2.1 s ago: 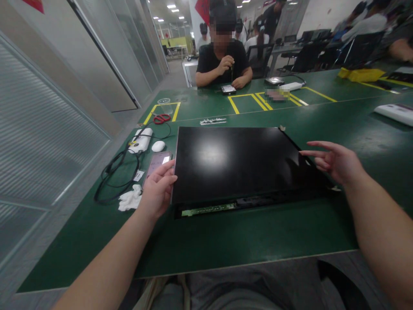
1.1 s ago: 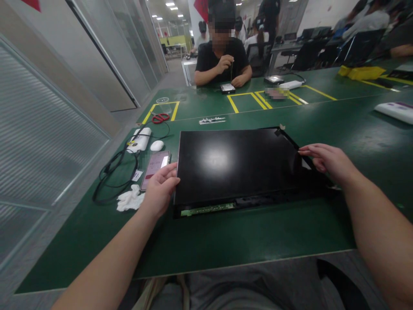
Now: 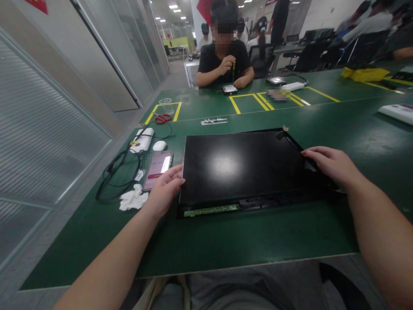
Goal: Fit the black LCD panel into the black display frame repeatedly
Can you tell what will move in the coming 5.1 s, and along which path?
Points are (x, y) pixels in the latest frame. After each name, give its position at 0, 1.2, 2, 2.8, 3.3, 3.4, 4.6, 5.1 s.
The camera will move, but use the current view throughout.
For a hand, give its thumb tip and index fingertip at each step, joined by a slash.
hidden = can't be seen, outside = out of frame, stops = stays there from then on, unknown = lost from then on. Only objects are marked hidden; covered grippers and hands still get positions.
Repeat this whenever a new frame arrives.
right hand: (304, 153)/(303, 156) (301, 157)/(300, 158) (310, 159)/(307, 157) stops

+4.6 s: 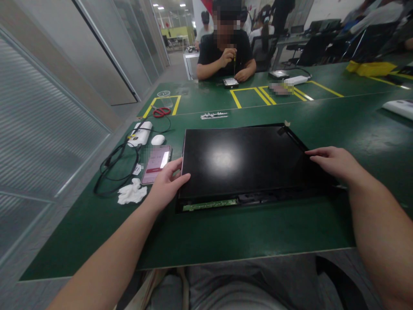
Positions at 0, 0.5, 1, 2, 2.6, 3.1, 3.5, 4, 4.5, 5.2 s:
left hand: (191, 175)/(189, 159) (191, 179)/(190, 166) (194, 179)/(191, 168) (193, 177)/(188, 164) (194, 194)/(200, 186) (194, 198)/(202, 195) (193, 197)/(204, 193) (192, 197)/(203, 194) (182, 175)/(185, 169) (183, 181)/(186, 168)

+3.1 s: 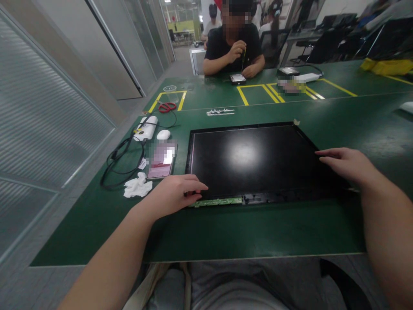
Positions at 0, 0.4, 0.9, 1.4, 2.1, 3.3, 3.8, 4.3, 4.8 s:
left hand: (199, 194)/(207, 192) (198, 194)/(209, 190) (198, 194)/(209, 191) (188, 171)/(191, 165) (188, 177)/(191, 164) (187, 178)/(187, 155) (186, 177)/(187, 156) stops

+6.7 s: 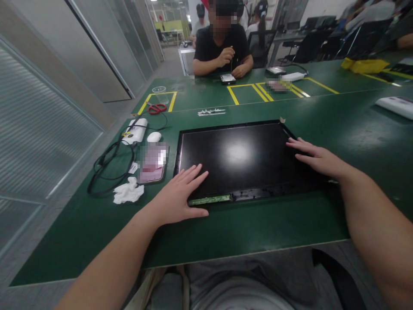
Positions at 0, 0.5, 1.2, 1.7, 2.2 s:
left hand: (207, 213)/(208, 173) (208, 210)/(208, 177) (208, 209)/(209, 178) (208, 210)/(209, 177) (196, 180)/(199, 171)
right hand: (294, 156)/(283, 145) (293, 157)/(282, 147) (294, 158)/(282, 149) (295, 158)/(283, 149) (306, 149)/(303, 141)

